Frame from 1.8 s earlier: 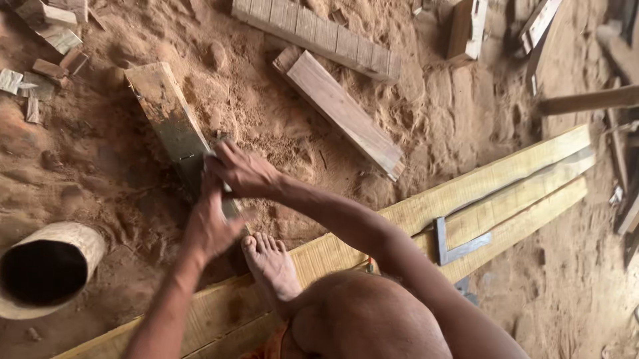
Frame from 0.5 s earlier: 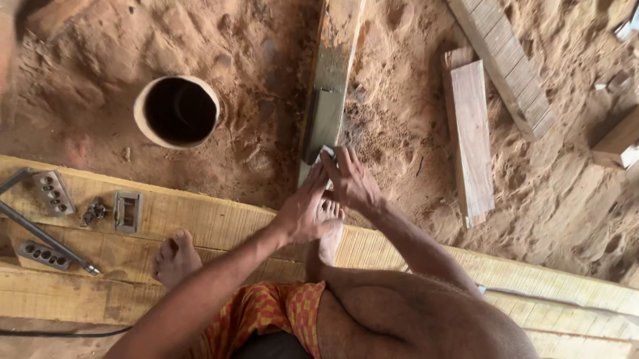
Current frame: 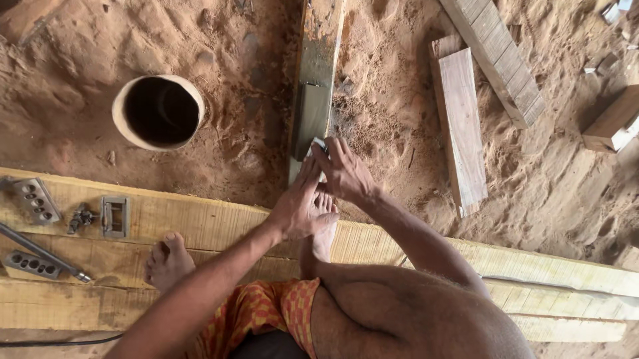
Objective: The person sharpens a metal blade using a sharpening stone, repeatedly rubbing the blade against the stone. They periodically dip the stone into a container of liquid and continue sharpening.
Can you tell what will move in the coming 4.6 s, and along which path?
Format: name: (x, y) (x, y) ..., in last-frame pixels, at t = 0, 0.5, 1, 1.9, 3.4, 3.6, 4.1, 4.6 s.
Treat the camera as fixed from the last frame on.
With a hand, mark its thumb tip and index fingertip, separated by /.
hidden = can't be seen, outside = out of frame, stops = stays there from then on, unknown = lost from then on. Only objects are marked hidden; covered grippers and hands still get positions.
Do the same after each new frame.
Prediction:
metal blade in a sharpening holder: (321, 158) (321, 157) (322, 159) (338, 111) (339, 105) (322, 157) stops
left hand: (344, 206)/(325, 143) (346, 204)/(323, 141) (345, 206)/(325, 144) (353, 168)/(335, 108) (354, 161)/(337, 104) (349, 200)/(327, 142) stops
right hand: (311, 168)/(313, 131) (311, 169)/(313, 135) (316, 161)/(313, 138) (324, 136)/(325, 99) (321, 126)/(324, 95) (315, 167)/(311, 136) (311, 167)/(310, 134) (316, 159)/(313, 128)

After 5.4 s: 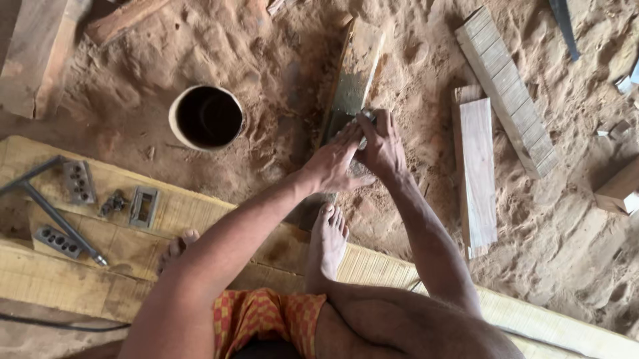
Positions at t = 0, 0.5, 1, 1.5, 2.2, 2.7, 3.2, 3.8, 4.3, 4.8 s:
metal blade in a sharpening holder: (363, 133) (366, 133) (374, 132) (380, 130) (354, 167) (357, 160) (358, 158) (383, 122) (380, 162) (365, 162)
left hand: (374, 191)/(363, 130) (377, 192)/(372, 133) (386, 185)/(372, 124) (390, 183)/(378, 124) (369, 218)/(354, 156) (370, 216)/(362, 154) (374, 209)/(361, 148) (376, 163)/(389, 112) (378, 172)/(384, 147) (360, 170)/(354, 152)
right hand: (348, 153)/(353, 124) (352, 151)/(357, 123) (360, 133)/(362, 115) (365, 141)/(372, 116) (347, 167)/(349, 147) (345, 173)/(348, 146) (346, 165)/(349, 138) (368, 124)/(377, 100) (400, 161)/(367, 149) (358, 174)/(364, 147)

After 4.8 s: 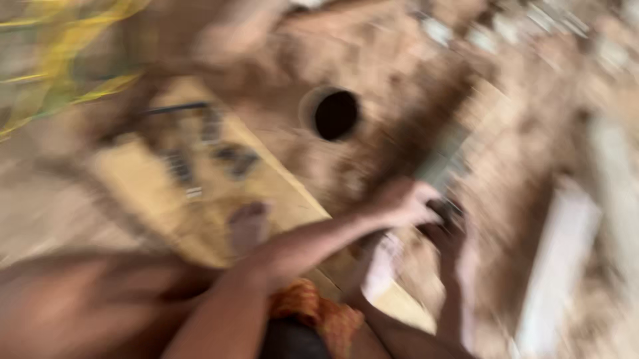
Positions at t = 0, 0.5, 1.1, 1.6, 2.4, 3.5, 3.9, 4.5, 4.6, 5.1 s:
metal blade in a sharpening holder: (443, 214) (441, 208) (444, 197) (447, 197) (456, 182) (428, 208) (447, 181) (422, 207) (412, 217) (412, 217)
left hand: (438, 220)/(437, 201) (421, 202)/(423, 183) (391, 230)/(423, 214) (390, 230)/(423, 213) (402, 219)/(423, 200) (391, 244)/(407, 218) (398, 213)/(414, 197) (385, 247)/(394, 218) (372, 247)/(392, 222) (369, 253)/(395, 221)
right hand: (431, 223)/(446, 201) (433, 213)/(459, 195) (443, 204)/(464, 185) (450, 189)/(457, 182) (457, 179)/(467, 170) (434, 193)/(442, 184) (453, 174)/(459, 166) (435, 194)/(443, 184) (429, 201)/(434, 193) (428, 201)/(433, 192)

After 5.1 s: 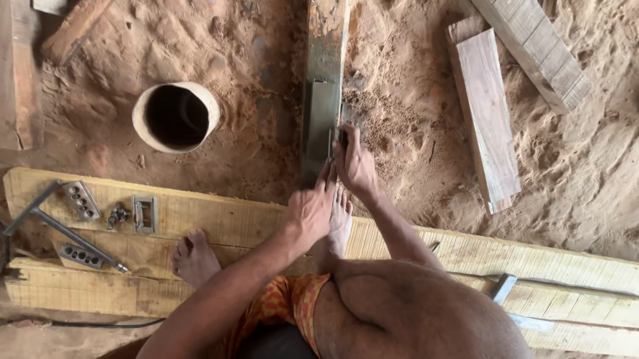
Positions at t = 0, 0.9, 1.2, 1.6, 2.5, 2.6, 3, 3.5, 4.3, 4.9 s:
metal blade in a sharpening holder: (337, 147) (343, 126) (345, 97) (342, 118) (340, 142) (340, 142) (343, 130) (343, 128) (345, 101) (345, 87)
left hand: (322, 202)/(328, 159) (330, 194)/(328, 152) (326, 164)/(331, 129) (319, 175)/(332, 139) (325, 195)/(330, 157) (326, 197)/(329, 162) (334, 181)/(334, 145) (324, 185)/(331, 153) (329, 169)/(329, 134) (324, 155)/(328, 133)
right hand: (339, 124)/(341, 111) (340, 114)/(348, 92) (343, 85)/(344, 73) (340, 106)/(341, 96) (340, 124)/(342, 111) (340, 124)/(342, 112) (343, 119)/(345, 106) (342, 112)/(344, 99) (343, 85)/(344, 72) (342, 80)/(348, 66)

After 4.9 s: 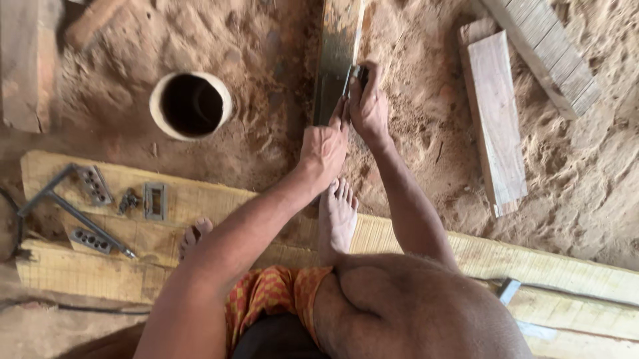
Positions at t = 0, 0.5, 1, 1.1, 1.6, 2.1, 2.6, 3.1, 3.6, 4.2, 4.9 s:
metal blade in a sharpening holder: (355, 85) (354, 87) (356, 94) (351, 99) (353, 88) (356, 84) (355, 87) (359, 83) (358, 86) (360, 85) (349, 141)
left hand: (331, 152)/(336, 130) (339, 171)/(338, 120) (330, 153)/(326, 129) (330, 161)/(327, 137) (335, 157)/(339, 123) (334, 150)/(346, 119) (334, 154)/(345, 123) (338, 144)/(343, 124) (338, 119)/(343, 142) (337, 142)/(343, 126) (332, 182)/(336, 154)
right hand: (353, 77)/(359, 64) (354, 78)/(357, 67) (351, 81)/(360, 65) (351, 91)/(356, 79) (349, 80)/(362, 62) (355, 74)/(358, 60) (355, 82)/(361, 68) (358, 72)/(363, 56) (358, 73)/(362, 59) (359, 74)/(364, 55) (347, 116)/(352, 100)

